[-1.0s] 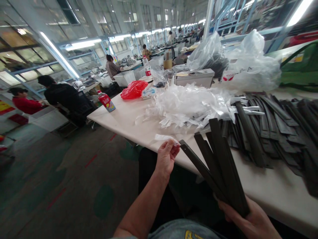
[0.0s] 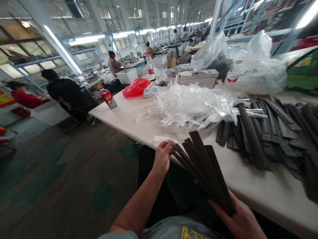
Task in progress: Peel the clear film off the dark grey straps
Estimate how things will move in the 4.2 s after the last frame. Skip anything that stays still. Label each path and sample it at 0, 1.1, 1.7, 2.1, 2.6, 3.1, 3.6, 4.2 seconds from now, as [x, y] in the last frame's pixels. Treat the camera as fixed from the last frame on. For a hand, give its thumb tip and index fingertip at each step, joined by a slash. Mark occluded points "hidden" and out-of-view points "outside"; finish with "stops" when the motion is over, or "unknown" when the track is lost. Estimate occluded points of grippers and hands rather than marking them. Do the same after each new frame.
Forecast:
bunch of dark grey straps: [209, 176] [206, 177] [211, 172] [218, 171] outside hidden hidden hidden
single dark grey strap: [195, 169] [195, 170] [195, 160] [198, 168] [202, 181] [204, 177] [195, 170] [191, 169]
clear film sleeve: [163, 140] [164, 143] [186, 144] [187, 150] [183, 150] [187, 151] [191, 162] [196, 176]
left hand: [172, 141]/[172, 144] [175, 145]/[174, 147] [197, 166]/[195, 167] [201, 168]/[201, 170] [192, 165]/[187, 163] [198, 166]/[198, 169] [196, 170]/[199, 169] [185, 154]/[188, 155]
right hand: [212, 200]/[211, 189] [213, 200]/[212, 191] [203, 194]/[205, 195] [210, 195]/[205, 186] outside [239, 211]/[227, 188] [205, 195]/[202, 207] [205, 196]/[207, 208]

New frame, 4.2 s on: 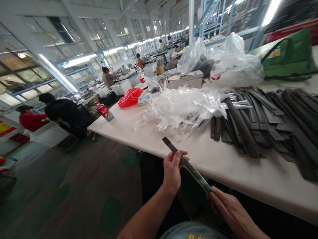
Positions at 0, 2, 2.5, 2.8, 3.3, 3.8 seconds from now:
bunch of dark grey straps: hidden hidden hidden hidden [216, 141] [198, 141]
clear film sleeve: hidden hidden [172, 129] [172, 126] [185, 140] [183, 132]
left hand: [180, 154]/[184, 155] [201, 155]/[201, 162] [175, 133]/[172, 129] [172, 130]/[172, 130] [182, 138]/[181, 139] [183, 131]/[181, 132]

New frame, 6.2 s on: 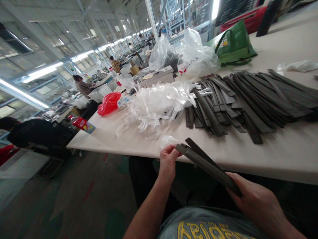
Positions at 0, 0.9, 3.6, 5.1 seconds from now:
bunch of dark grey straps: [211, 167] [198, 158] [240, 138] [205, 181]
clear film sleeve: [169, 141] [176, 148] hidden hidden
left hand: [181, 147]/[181, 149] [175, 145]/[177, 143] [165, 137]/[166, 138] [168, 143]/[170, 146]
right hand: [229, 185]/[224, 178] [201, 171]/[201, 172] [217, 143]/[210, 150] [220, 188]/[213, 184]

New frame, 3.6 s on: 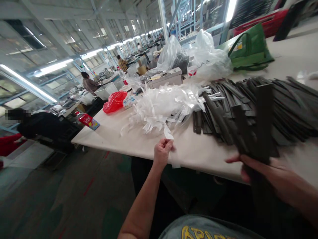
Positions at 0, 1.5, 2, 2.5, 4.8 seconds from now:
bunch of dark grey straps: [256, 149] [212, 191] [206, 183] [200, 169] hidden
clear film sleeve: [170, 141] [176, 142] [181, 142] [188, 156] hidden
left hand: [172, 141]/[172, 143] [175, 148]/[176, 151] [189, 158]/[189, 160] [190, 159]/[192, 160] [199, 180]/[195, 178]
right hand: [229, 153]/[219, 159] [229, 202]/[222, 196] [215, 191]/[213, 193] [203, 180]/[203, 187] unknown

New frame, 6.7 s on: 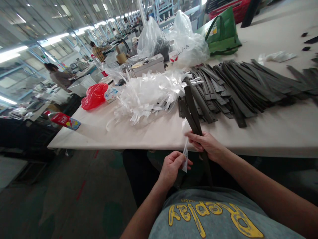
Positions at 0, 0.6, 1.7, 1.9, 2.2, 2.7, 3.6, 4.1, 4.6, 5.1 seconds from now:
bunch of dark grey straps: [196, 126] [197, 130] [190, 128] [185, 129] [180, 135] [178, 139] [198, 151] [197, 153] [188, 150] [184, 149]
clear film sleeve: [186, 146] [185, 148] [184, 145] [187, 152] [188, 158] [187, 157] [155, 131] [155, 132] [155, 133] [153, 125]
left hand: [184, 154]/[187, 161] [182, 155]/[184, 162] [185, 156]/[183, 146] [189, 155]/[186, 154] [189, 167]/[188, 163] [195, 178]/[197, 177] [163, 135]/[165, 138] [164, 135]/[166, 136] [172, 139]/[173, 140] [173, 139]/[173, 134]
right hand: [186, 134]/[187, 137] [186, 139]/[190, 141] [185, 146]/[187, 146] [185, 145]/[186, 146] [186, 145]/[188, 146] [182, 145]/[186, 147] [210, 157]/[206, 154] [210, 159]/[205, 155] [196, 157]/[194, 159] [191, 157]/[194, 163]

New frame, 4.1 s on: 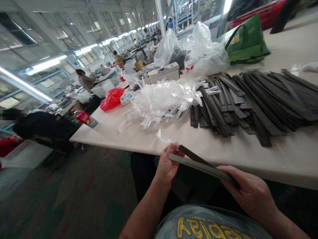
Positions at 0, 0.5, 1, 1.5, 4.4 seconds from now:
bunch of dark grey straps: [208, 167] [198, 163] [193, 161] [196, 158] [240, 140]
clear film sleeve: [164, 139] [165, 140] [163, 133] [178, 139] hidden
left hand: [173, 143]/[175, 145] [181, 148]/[183, 150] [182, 149]/[183, 144] [185, 147]/[187, 148] [172, 146]/[172, 147]
right hand: [222, 176]/[217, 171] [206, 171]/[203, 174] [201, 171]/[203, 178] [204, 168]/[205, 174] [227, 148]/[224, 153]

